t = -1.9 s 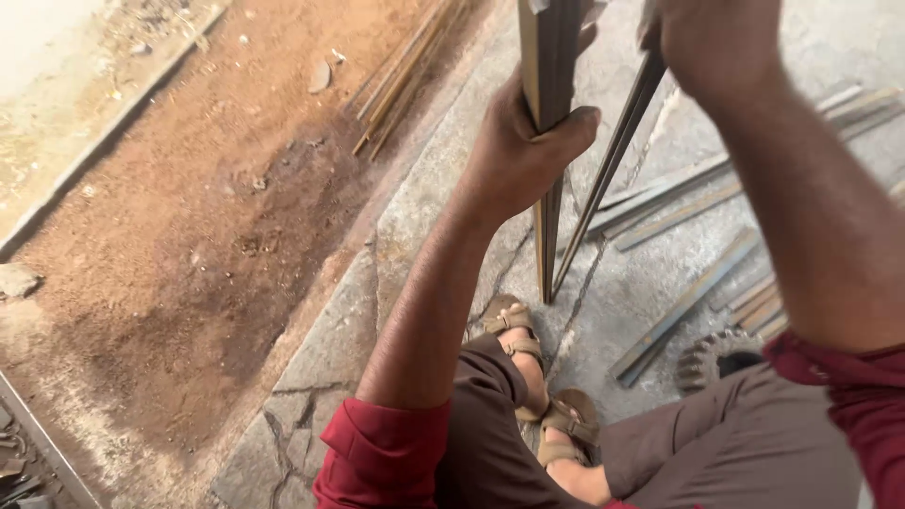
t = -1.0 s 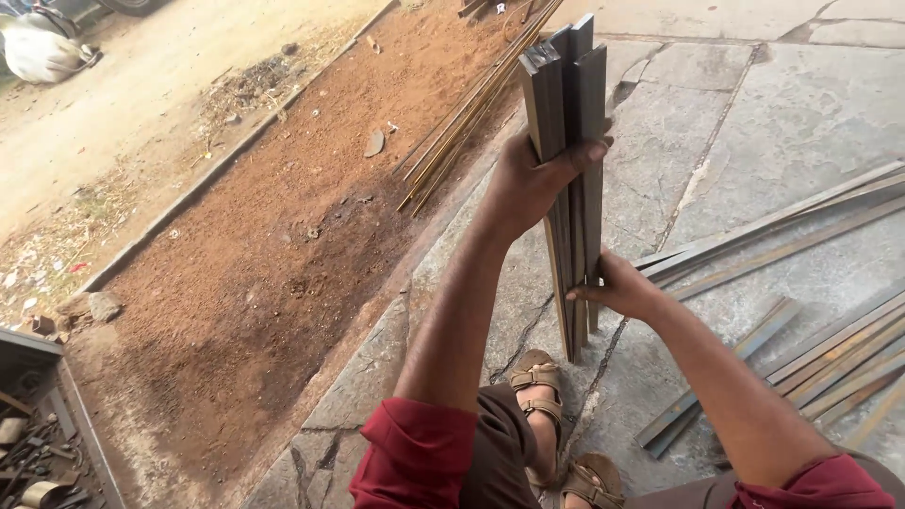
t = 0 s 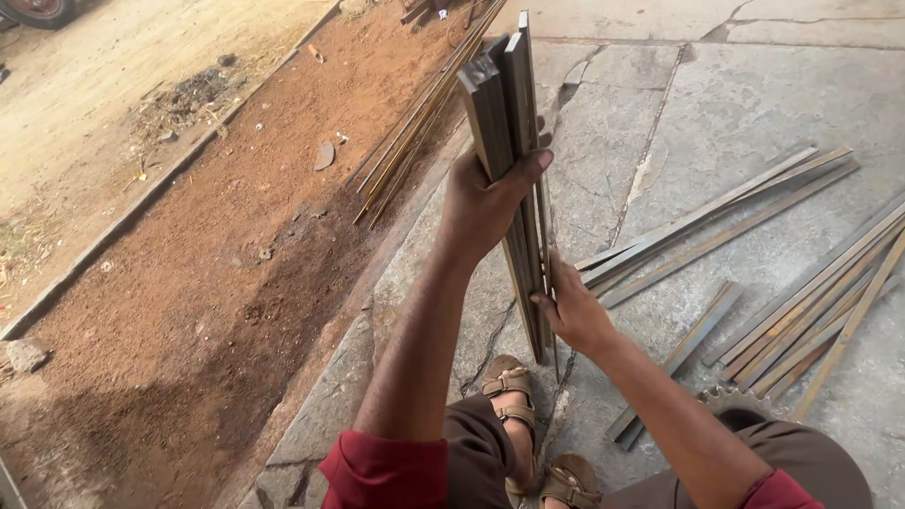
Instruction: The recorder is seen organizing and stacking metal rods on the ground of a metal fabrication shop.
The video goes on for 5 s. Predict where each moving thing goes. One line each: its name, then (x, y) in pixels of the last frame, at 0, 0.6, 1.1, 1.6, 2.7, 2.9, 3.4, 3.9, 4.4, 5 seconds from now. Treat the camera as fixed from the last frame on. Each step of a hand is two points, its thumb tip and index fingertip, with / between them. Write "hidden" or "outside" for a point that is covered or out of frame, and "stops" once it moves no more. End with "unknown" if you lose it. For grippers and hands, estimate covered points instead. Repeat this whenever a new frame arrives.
bundle of flat steel bars: (520, 219) (529, 211) (502, 243) (483, 240) (513, 231) (508, 240) (517, 231) (504, 237) (530, 243) (450, 240)
left hand: (546, 159)/(536, 133) (551, 175)/(544, 134) (541, 201)/(532, 130) (518, 185)/(509, 147) (529, 180)/(513, 178) (527, 177)/(515, 170) (533, 167)/(517, 170) (529, 175)/(516, 145) (552, 198)/(535, 180) (493, 181)/(476, 170)
right hand: (540, 291)/(555, 250) (542, 285)/(553, 254) (533, 295)/(559, 253) (536, 287)/(542, 260) (528, 293)/(535, 252) (527, 293)/(532, 251) (532, 287)/(530, 259) (515, 308)/(530, 256) (509, 341)/(520, 318) (494, 355)/(498, 323)

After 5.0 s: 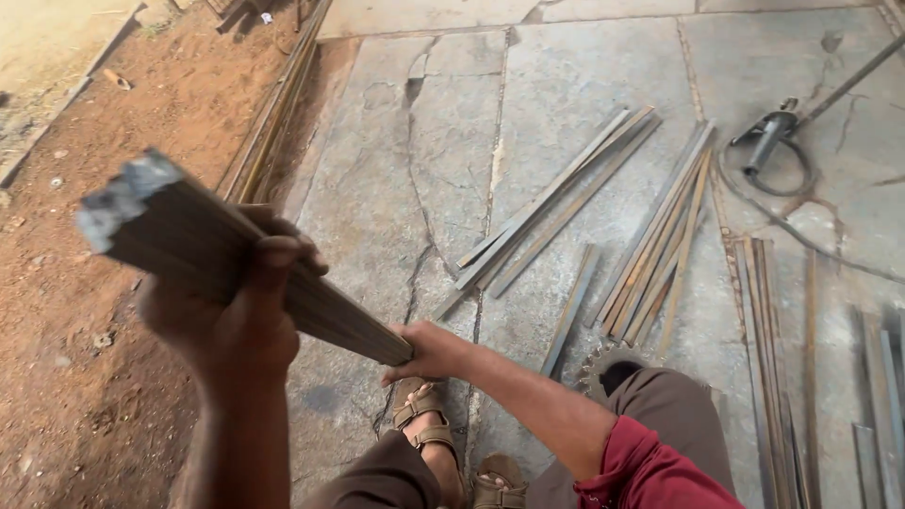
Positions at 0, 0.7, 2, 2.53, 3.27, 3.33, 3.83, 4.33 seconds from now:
bundle of flat steel bars: (290, 290) (264, 287) (329, 361) (251, 291) (342, 341) (346, 336) (355, 298) (359, 292)
long flat steel strips: (544, 209) (544, 209) (524, 270) (557, 264) (555, 166) (534, 180) (487, 207) (443, 231)
left hand: (286, 234)/(267, 224) (228, 211)/(243, 207) (142, 360)/(155, 365) (249, 304)/(282, 271) (383, 305)/(366, 277) (384, 296)/(368, 268) (381, 249)/(369, 225) (385, 250)/(376, 226)
right hand: (386, 384)/(384, 349) (404, 381)/(389, 355) (502, 319)/(488, 316) (537, 326)/(522, 323) (529, 73)/(541, 84) (518, 66)/(527, 82) unknown

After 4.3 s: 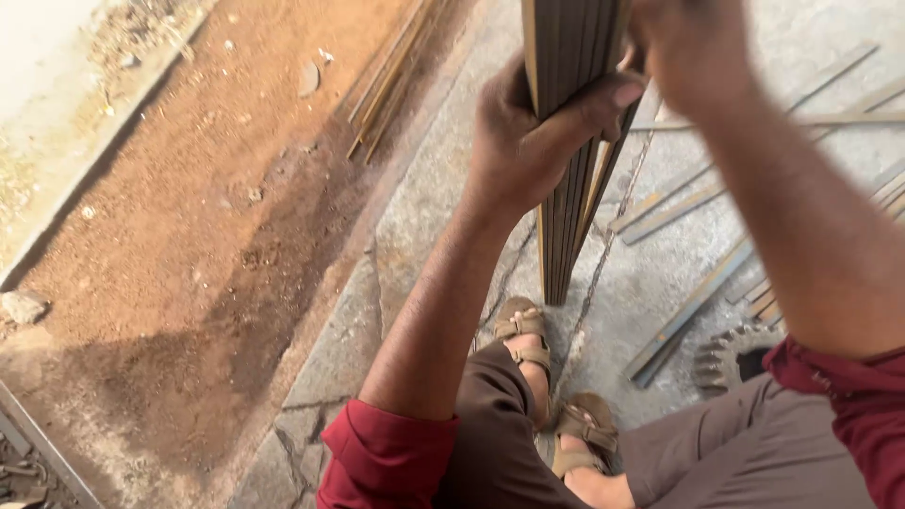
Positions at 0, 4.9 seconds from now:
bundle of flat steel bars: (570, 148) (609, 158)
several grey flat steel strips: (707, 191) (770, 156)
left hand: (626, 99)/(610, 74) (649, 157)/(628, 124)
right hand: outside/(665, 10) (754, 153)/(757, 156)

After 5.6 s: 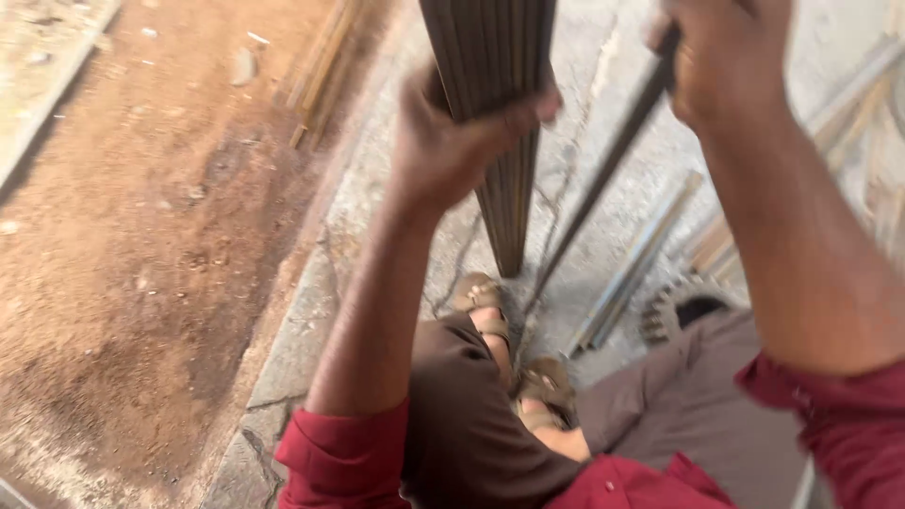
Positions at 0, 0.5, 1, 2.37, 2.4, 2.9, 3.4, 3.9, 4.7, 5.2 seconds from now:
bundle of flat steel bars: (499, 134) (420, 176) (416, 133) (528, 74) (528, 74) (531, 84) (537, 75) (525, 79) (515, 82) (496, 80)
several grey flat steel strips: (615, 148) (586, 91) (530, 69) hidden hidden hidden hidden hidden hidden hidden
left hand: (550, 111)/(532, 79) (464, 163)/(452, 110) (459, 103)/(442, 58) outside outside outside outside outside outside outside
right hand: (672, 3)/(668, 27) outside (521, 36)/(490, 10) (489, 63)/(490, 33) (491, 65)/(492, 34) (509, 66)/(510, 19) (510, 58)/(495, 21) (508, 68)/(511, 23) (507, 73)/(510, 31) (489, 118)/(484, 83)

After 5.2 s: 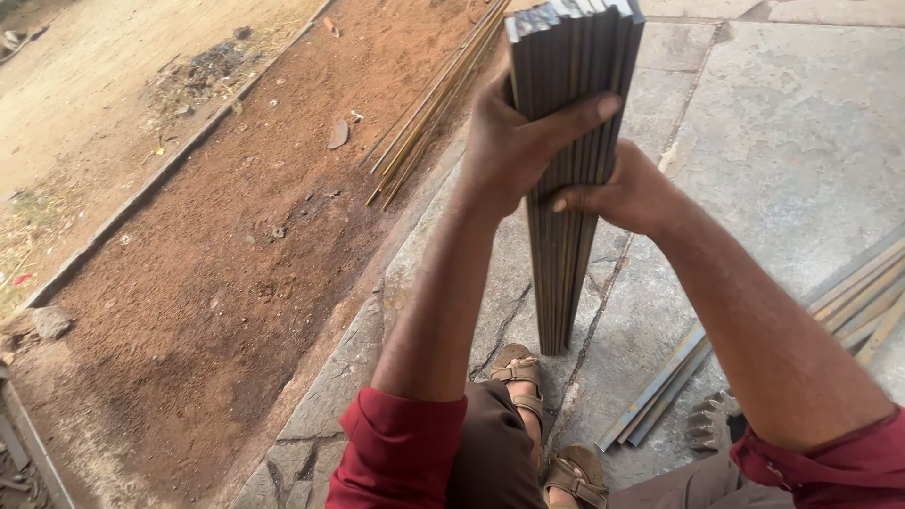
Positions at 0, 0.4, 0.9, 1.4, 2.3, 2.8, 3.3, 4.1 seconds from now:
bundle of flat steel bars: (566, 184) (594, 221) (633, 246) (617, 255) (611, 359) (661, 275) (539, 211) (589, 165)
left hand: (608, 109)/(581, 82) (653, 186)/(626, 143) (673, 263)/(678, 208) (645, 271)/(646, 230) (652, 419)/(715, 373) (667, 391)/(739, 226) (579, 209)/(504, 146) (610, 116)/(551, 76)
right hand: (554, 213)/(552, 183) (544, 299)/(566, 256) (548, 313)/(597, 274) (539, 331)/(581, 286) (560, 392)/(561, 371) (564, 366)/(575, 340) (530, 332)/(543, 312) (539, 351)/(598, 319)

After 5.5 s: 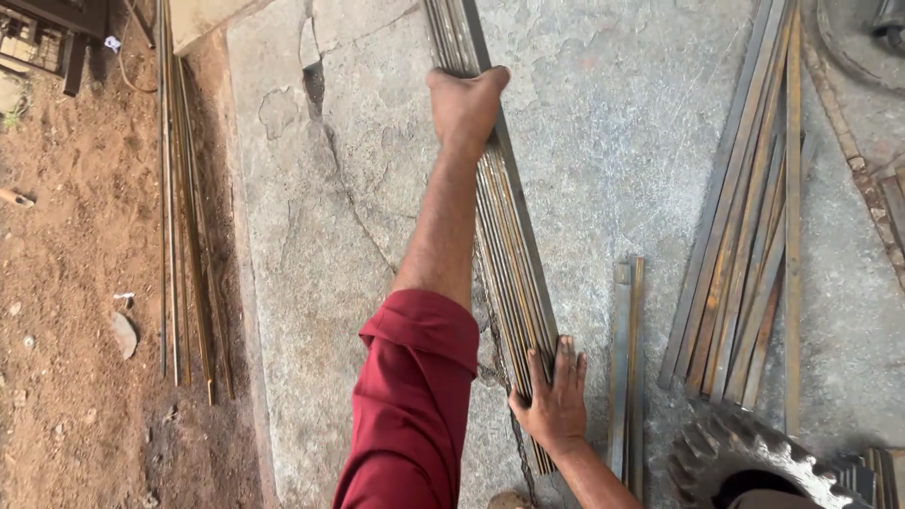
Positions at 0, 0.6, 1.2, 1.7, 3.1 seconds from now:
bundle of flat steel bars: (498, 212) (509, 209) (507, 257) stops
bunch of rusty steel bars: outside outside outside outside (784, 361)
left hand: (498, 73)/(454, 76) (572, 252)/(525, 206) (499, 344)/(471, 310) (462, 349)/(447, 325) unknown
right hand: (512, 386)/(532, 346) (512, 388)/(531, 336) (494, 363)/(519, 317) (573, 411)/(583, 369) outside

